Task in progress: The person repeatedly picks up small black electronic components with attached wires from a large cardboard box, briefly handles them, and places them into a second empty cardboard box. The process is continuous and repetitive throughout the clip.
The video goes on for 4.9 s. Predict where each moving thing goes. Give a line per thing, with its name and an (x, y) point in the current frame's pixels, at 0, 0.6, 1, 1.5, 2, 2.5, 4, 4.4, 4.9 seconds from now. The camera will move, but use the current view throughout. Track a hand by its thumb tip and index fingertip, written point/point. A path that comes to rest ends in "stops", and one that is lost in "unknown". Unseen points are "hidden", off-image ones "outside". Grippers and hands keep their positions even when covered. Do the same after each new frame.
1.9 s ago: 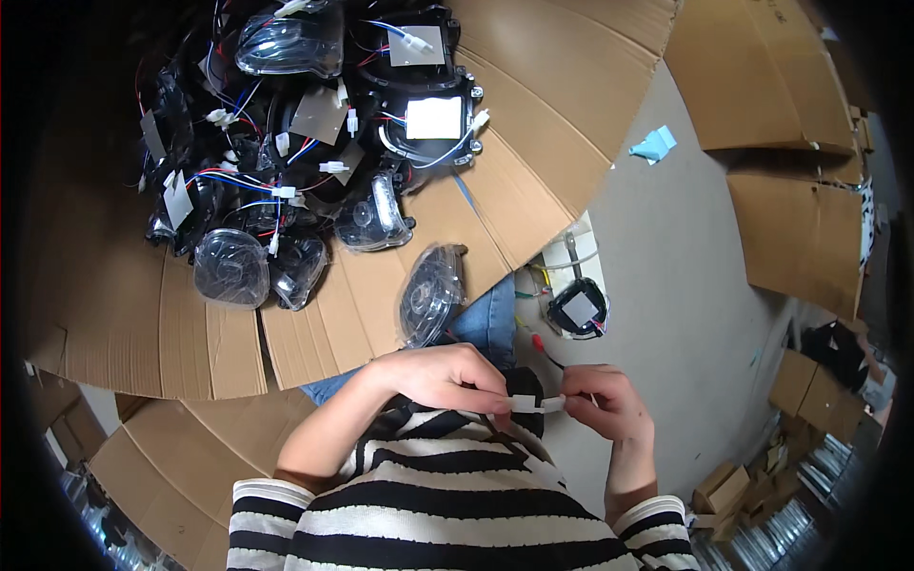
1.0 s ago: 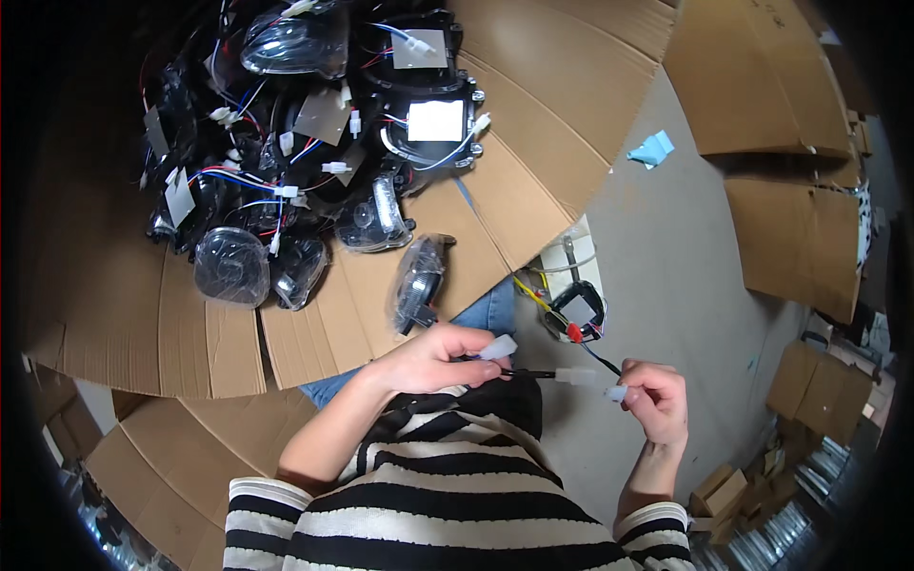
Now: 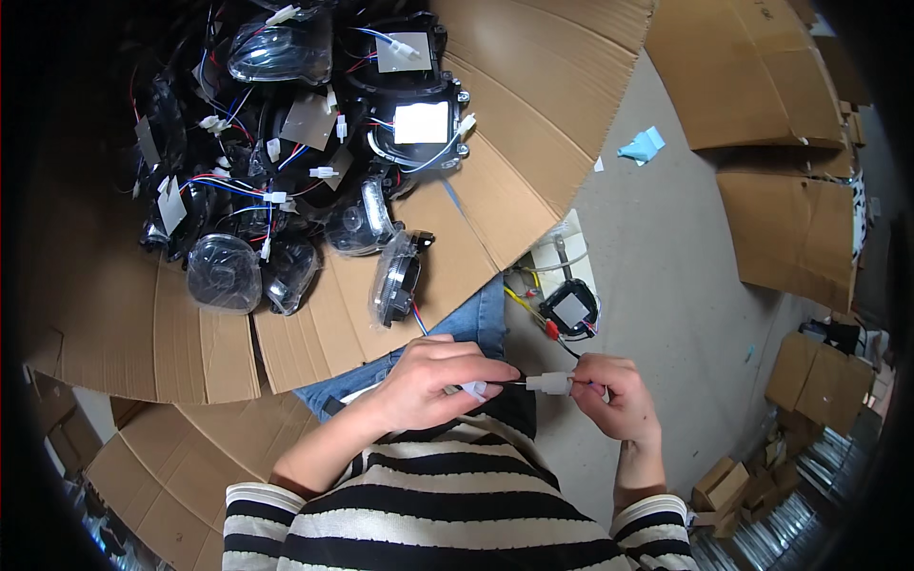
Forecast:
test cable with white plug: (590, 387) (557, 405) (533, 404) (544, 412) (569, 404) (612, 368) hidden (466, 383) (461, 390)
black headlight with wires: (398, 277) (389, 274) (405, 282) (393, 279) (389, 283) (387, 293) hidden hidden hidden
black headlight with wires: (224, 274) (224, 274) (224, 274) (224, 274) (224, 274) (224, 274) (254, 288) (332, 279) (345, 306)
left hand: (489, 388)/(504, 373) (474, 387)/(472, 396) (483, 404)/(486, 411) (474, 390)/(477, 404) (499, 392)/(491, 409) (500, 403)/(497, 410) (244, 313)/(225, 299) (332, 300)/(311, 292) (371, 355)/(360, 327)
right hand: (576, 390)/(574, 385) (576, 401)/(575, 398) (561, 401)/(558, 397) (565, 406)/(562, 405) (577, 407)/(577, 406) (615, 369)/(614, 376) (492, 376)/(496, 373) (482, 383)/(484, 380) (477, 386)/(476, 384)

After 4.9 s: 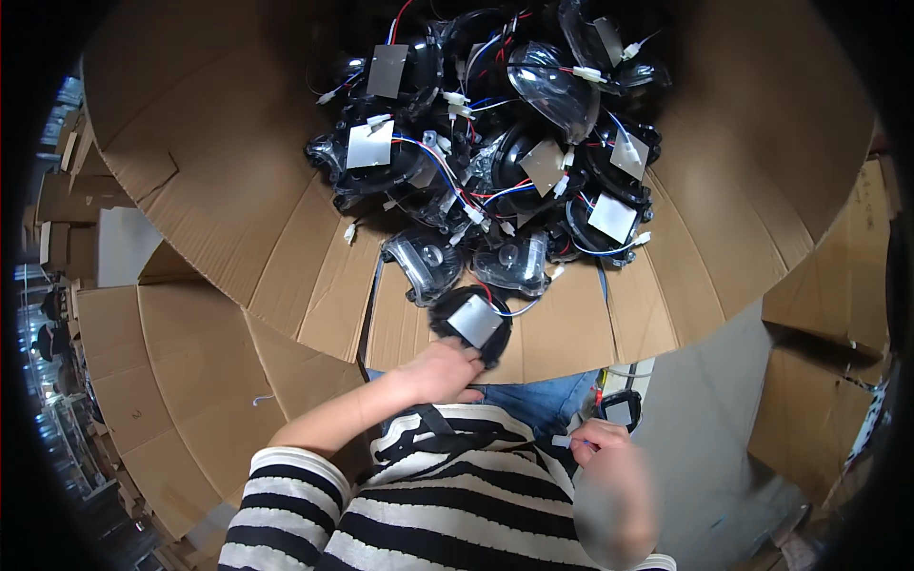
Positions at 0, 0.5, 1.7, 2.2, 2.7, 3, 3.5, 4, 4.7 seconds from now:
test cable with white plug: (561, 441) (554, 442) (521, 438) (507, 433) (501, 412) (499, 402) (536, 427) (532, 426) (556, 421)
black headlight with wires: (471, 325) (480, 327) (477, 314) (473, 334) (471, 325) (470, 325) (472, 326) (475, 324) (232, 380)
left hand: (480, 379)/(481, 351) (505, 315)/(485, 295) (464, 371)/(474, 366) (477, 408)/(498, 369) (471, 399)/(490, 356) (475, 401)/(491, 366) (468, 404)/(478, 400) (462, 412)/(474, 408) (118, 417)/(115, 397)
right hand: (576, 443)/(575, 441) (570, 448)/(570, 443) (538, 442)/(536, 436) (521, 437)/(519, 433) (515, 419)/(517, 419) (514, 410)/(518, 412) (550, 428)/(548, 428) (548, 425)/(546, 426) (569, 424)/(566, 427)

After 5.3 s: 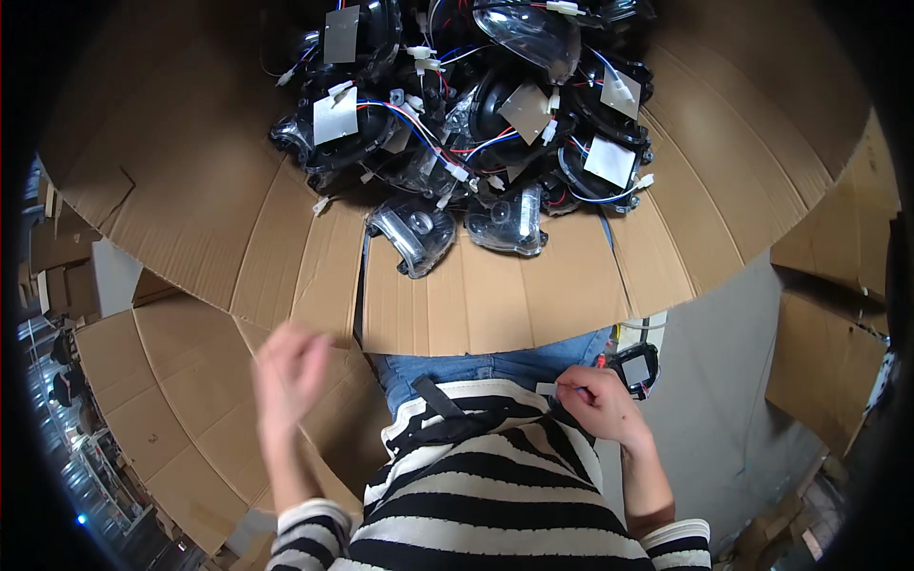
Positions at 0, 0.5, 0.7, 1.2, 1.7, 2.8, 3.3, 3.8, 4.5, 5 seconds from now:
test cable with white plug: (546, 390) (559, 397) (559, 392) (558, 392) (542, 395) (521, 381) (547, 359) (565, 402) (547, 384) (539, 376)
black headlight with wires: (414, 233) (398, 224) (391, 262) (388, 258) (391, 259) (478, 293) (477, 294) (484, 286) (480, 281) (478, 280)
left hand: (329, 342)/(325, 339) (465, 246)/(450, 221) (450, 295)/(446, 271) (464, 240)/(453, 222) (479, 253)/(466, 227) (492, 375)/(488, 389) (503, 357)/(507, 369) (489, 358)/(495, 358) (480, 356)/(492, 349) (476, 350)/(486, 340)
right hand: (565, 391)/(564, 391) (577, 399)/(574, 401) (575, 394)/(572, 397) (574, 396)/(573, 395) (560, 396)/(560, 394) (540, 384)/(541, 381) (565, 366)/(565, 362) (578, 402)/(579, 397) (560, 387)/(554, 390) (551, 379)/(545, 389)

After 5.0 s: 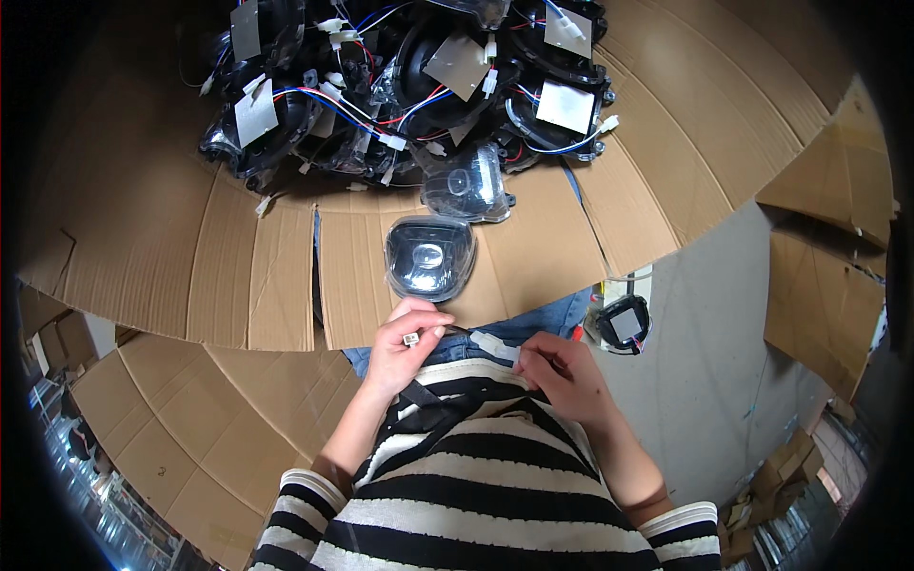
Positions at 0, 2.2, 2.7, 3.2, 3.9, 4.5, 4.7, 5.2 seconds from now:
test cable with white plug: (510, 355) hidden hidden hidden (639, 394) (609, 379) (614, 390) (531, 411)
black headlight with wires: (261, 118) (274, 128) (457, 225) (445, 268) (369, 274) (464, 298) stops
left hand: (442, 332)/(450, 320) (282, 109)/(279, 116) (447, 290)/(442, 299) (532, 277)/(520, 272) (322, 237)/(340, 185) (482, 340)/(487, 322) (497, 390)/(513, 374) (484, 418)/(495, 416)

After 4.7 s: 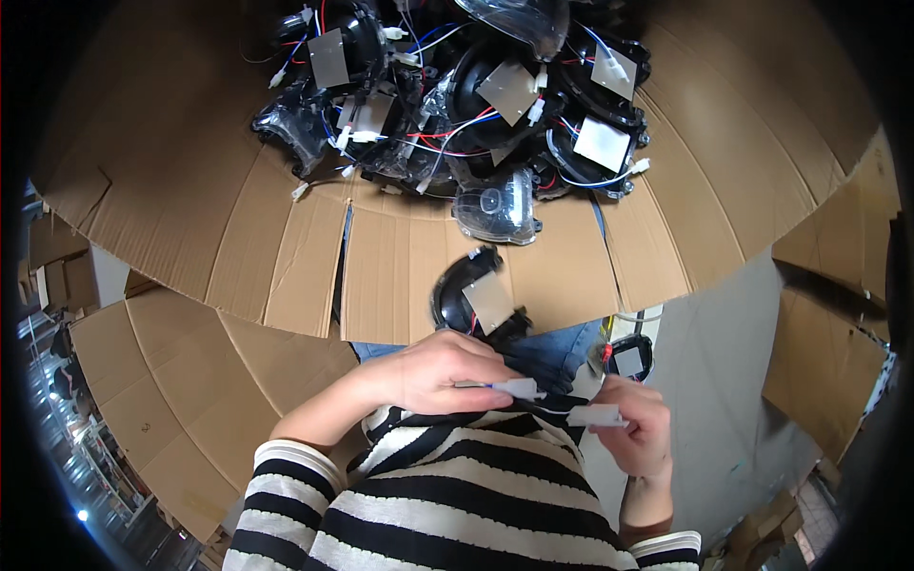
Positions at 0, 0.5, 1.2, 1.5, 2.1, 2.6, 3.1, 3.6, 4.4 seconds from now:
test cable with white plug: (611, 415) (532, 423) (537, 428) (604, 425) (574, 429) (570, 419) (562, 412) (547, 423) (597, 364)
black headlight with wires: (478, 300) (482, 305) (466, 308) (463, 307) (448, 291) (438, 293) (437, 292) (422, 298) (397, 283)
left hand: (502, 399)/(519, 387) (487, 424)/(496, 425) (498, 438)/(490, 440) (488, 414)/(502, 412) (459, 383)/(475, 372) (438, 368)/(452, 372) (453, 389)/(461, 387) (445, 390)/(454, 389) (396, 346)/(414, 350)
right hand: (601, 409)/(596, 409) (552, 426)/(556, 421) (555, 428)/(556, 424) (602, 435)/(601, 422) (587, 427)/(591, 420) (583, 416)/(587, 408) (585, 413)/(591, 410) (571, 424)/(575, 420) (598, 374)/(597, 367)

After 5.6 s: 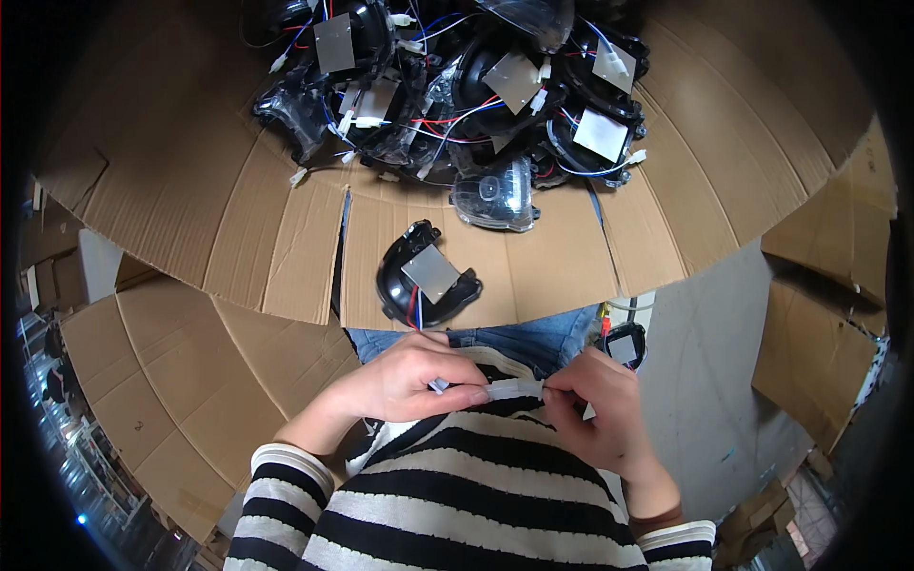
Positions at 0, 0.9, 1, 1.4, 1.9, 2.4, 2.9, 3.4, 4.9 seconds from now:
test cable with white plug: (531, 388) (525, 401) (530, 396) (550, 414) (553, 429) (531, 400) (570, 408) hidden (536, 400)
black headlight with wires: (426, 277) (459, 287) (466, 290) (471, 263) (486, 263) (446, 373) (371, 202) (652, 341) (675, 316)
black headlight with wires: (343, 41) (343, 41) (343, 41) (343, 41) (343, 41) (343, 41) (343, 41) (343, 41) (499, 277)
left hand: (479, 399)/(478, 391) (489, 401)/(486, 407) (494, 403)/(493, 406) (457, 303)/(459, 298) (452, 264)/(446, 267) (410, 372)/(420, 382) (303, 204)/(305, 194) (501, 203)/(509, 203) (478, 328)/(498, 324)
right hand: (552, 397)/(557, 393) (536, 411)/(539, 403) (541, 404)/(543, 396) (559, 420)/(560, 413) (563, 438)/(567, 433) (547, 419)/(547, 413) (583, 411)/(580, 405) (695, 429)/(681, 434) (552, 410)/(549, 409)

